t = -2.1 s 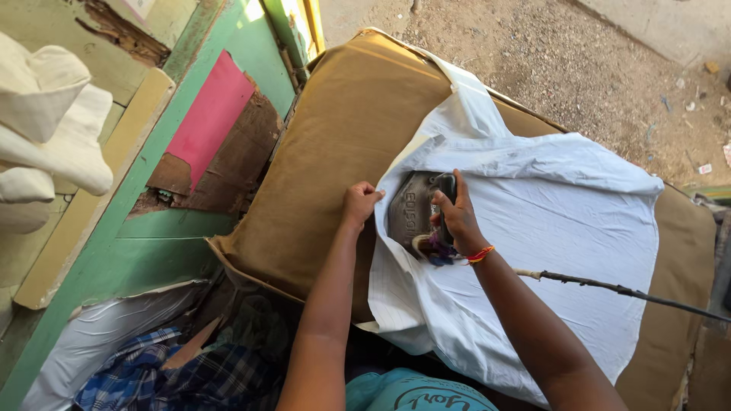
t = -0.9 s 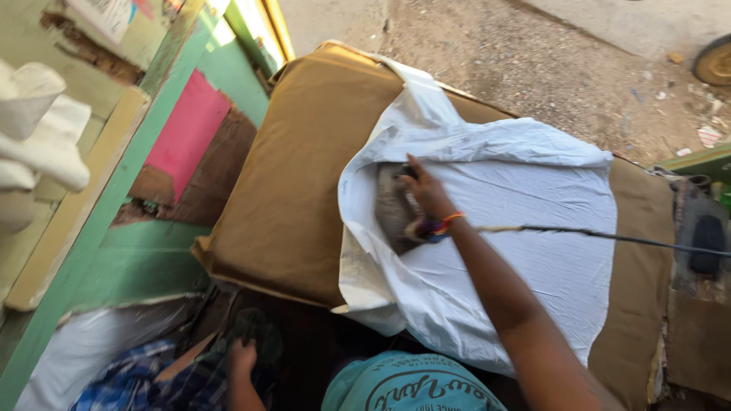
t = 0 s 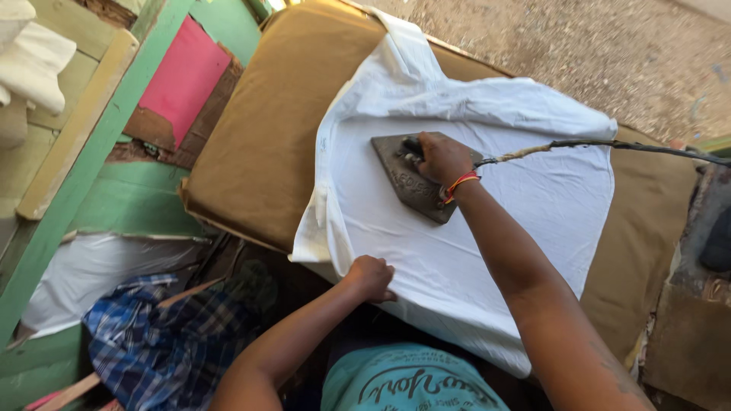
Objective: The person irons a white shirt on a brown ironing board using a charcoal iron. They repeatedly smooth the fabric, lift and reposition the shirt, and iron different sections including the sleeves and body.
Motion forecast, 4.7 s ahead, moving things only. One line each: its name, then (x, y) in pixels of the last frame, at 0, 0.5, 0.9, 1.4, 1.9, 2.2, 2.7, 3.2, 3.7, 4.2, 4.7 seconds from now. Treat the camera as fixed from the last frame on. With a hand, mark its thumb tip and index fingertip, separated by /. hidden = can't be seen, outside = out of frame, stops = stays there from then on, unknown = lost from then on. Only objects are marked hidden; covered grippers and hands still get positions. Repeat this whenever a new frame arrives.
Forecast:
heavy metal iron with black handle: (423, 174) (404, 240) (404, 244) (393, 229) (406, 226) (435, 233) (494, 258) (530, 267) (532, 268) (521, 250) (547, 215)
white pinstriped shirt: (463, 200) (462, 201) (454, 181) (454, 181) (459, 177) (454, 180) (436, 174) (425, 177) stops
left hand: (394, 302)/(379, 276) (380, 295)/(381, 292) (383, 265)/(383, 263) (375, 236)/(378, 224) (385, 231)/(389, 223) (419, 239)/(422, 230) (483, 265)/(489, 254) (567, 279)/(565, 265) (380, 156)/(378, 136) (516, 184)/(515, 166) (582, 159)/(560, 165)
right hand: (420, 162)/(422, 146) (400, 246)/(396, 228) (396, 236)/(399, 227) (547, 312)/(537, 319) (506, 321)/(509, 337) (505, 323)/(510, 340) (501, 323)/(502, 332) (574, 326)/(572, 326) (516, 267)/(537, 263) (515, 235)/(532, 241) (543, 194)/(558, 203)

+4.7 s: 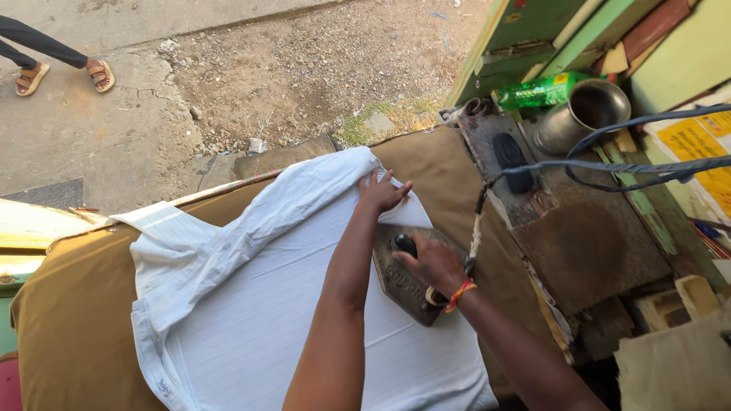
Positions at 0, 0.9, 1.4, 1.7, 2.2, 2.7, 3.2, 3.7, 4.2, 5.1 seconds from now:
heavy metal iron with black handle: (413, 267) (390, 189) (411, 247) (428, 326) (364, 257) (323, 240) (309, 243) (312, 238) (346, 299) (281, 260)
white pinstriped shirt: (303, 303) (312, 311) (312, 311) (312, 311) (321, 304) (311, 322) stops
left hand: (410, 186)/(404, 196) (381, 390)/(383, 381) (345, 364)/(341, 340) (315, 333)/(302, 309) (287, 237)/(291, 203) (283, 265)/(284, 241) (240, 290)/(214, 276) (249, 301)/(220, 288) stops
right hand: (396, 255)/(415, 248) (389, 174)/(388, 158) (423, 235)/(431, 218) (431, 319)/(443, 298) (364, 256)/(367, 242) (314, 225)/(323, 210) (306, 227)/(312, 212) (301, 217)/(310, 201) (352, 295)/(353, 288) (284, 239)/(260, 220)

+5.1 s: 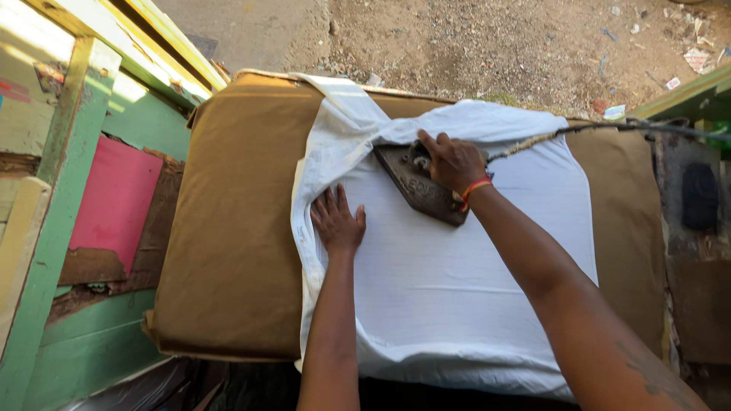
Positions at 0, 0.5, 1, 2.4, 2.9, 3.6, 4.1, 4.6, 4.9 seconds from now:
heavy metal iron with black handle: (423, 179) (429, 236) (432, 282) (464, 279) (379, 257) (388, 250) (506, 249) (521, 230) (535, 221)
left hand: (363, 208)/(338, 185) (272, 243)/(278, 233) (255, 300)/(244, 292) (258, 303)/(246, 295) (259, 307)/(246, 299) (257, 300)/(241, 294) (255, 304)/(238, 296) (248, 298)/(233, 301) (261, 351)/(231, 336)
right hand: (434, 161)/(422, 134) (441, 235)/(456, 191) (441, 282)/(467, 244) (473, 279)/(497, 245) (374, 249)/(378, 220) (378, 238)/(386, 203) (521, 240)/(539, 205) (530, 224)/(544, 185) (542, 203)/(545, 173)

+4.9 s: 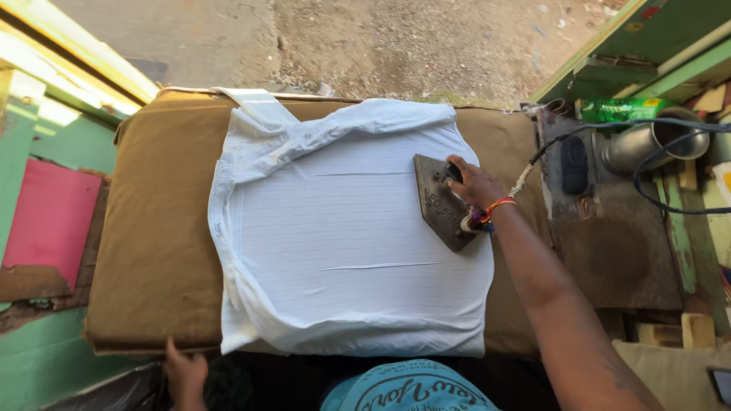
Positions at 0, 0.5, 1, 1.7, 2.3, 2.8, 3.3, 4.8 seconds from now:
heavy metal iron with black handle: (447, 201) (469, 212) (492, 271) (458, 296) (522, 275) (627, 291) (597, 269) (597, 269)
left hand: (199, 345)/(169, 333) outside/(362, 408) (353, 376)/(340, 372) (359, 386)/(344, 378) (337, 377)/(322, 373) (197, 315)/(189, 314) (188, 211)/(183, 212) (244, 221)/(237, 225)
right hand: (449, 184)/(450, 156) (470, 200)/(475, 167) (494, 272)/(482, 232) (463, 318)/(456, 293) (520, 257)/(517, 257) (607, 248)/(613, 258) (513, 326)/(517, 317) (484, 203)/(485, 208)

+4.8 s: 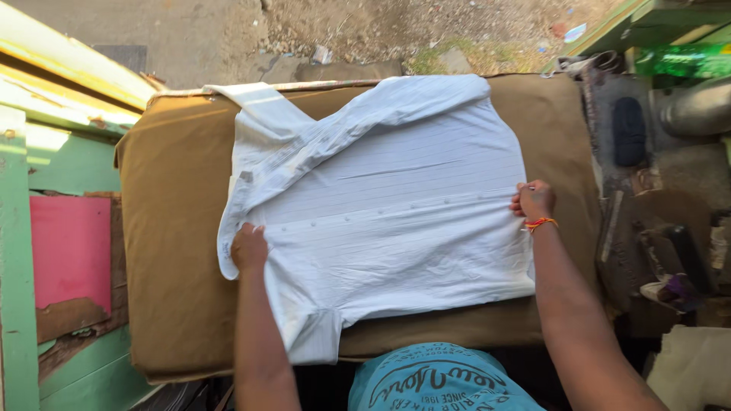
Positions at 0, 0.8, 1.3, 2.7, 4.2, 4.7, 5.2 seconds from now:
white pinstriped shirt: (383, 211) (376, 206) (381, 208) (412, 218) (391, 201) (378, 205) (378, 205)
left hand: (265, 227)/(258, 231) (342, 313)/(349, 293) (343, 328)/(346, 315) (372, 334)/(366, 334) (264, 237)/(247, 223) (327, 263)/(318, 234) (400, 285)/(396, 255)
right hand: (519, 185)/(520, 191) (513, 275)/(512, 282) (515, 283)/(520, 290) (378, 307)/(367, 276) (349, 266)/(345, 236) (438, 237)/(440, 210) (439, 237)/(450, 211)

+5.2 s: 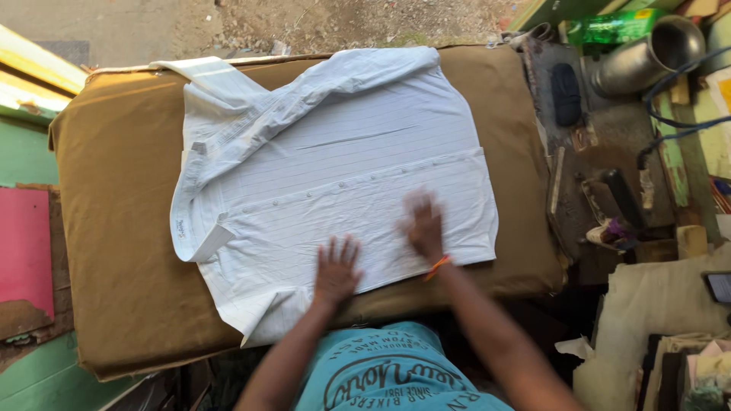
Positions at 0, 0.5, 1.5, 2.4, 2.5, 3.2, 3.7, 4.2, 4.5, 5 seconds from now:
heavy metal iron with black handle: (605, 205) (605, 205) (510, 197) (334, 257) (327, 257) (317, 259) (297, 256) (283, 254) (284, 252) (278, 247)
white pinstriped shirt: (340, 185) (340, 185) (346, 183) (335, 178) (327, 178) (338, 184) (338, 176) (332, 181) (334, 184) (303, 195)
left hand: (364, 271)/(358, 241) (375, 282)/(364, 251) (317, 290)/(312, 286) (325, 286)/(325, 288) (326, 289)/(327, 291) (227, 269)/(230, 281) (217, 271)/(209, 281) (212, 233)/(211, 232) (203, 219)/(198, 224) (217, 318)/(225, 307)
right hand: (398, 220)/(408, 194) (450, 236)/(467, 211) (508, 204)/(506, 193) (325, 249)/(314, 230) (321, 248)/(311, 229) (305, 265)/(313, 240) (295, 271)/(294, 254) (281, 275)/(281, 256) (276, 264)/(281, 249) (258, 251)/(265, 230)

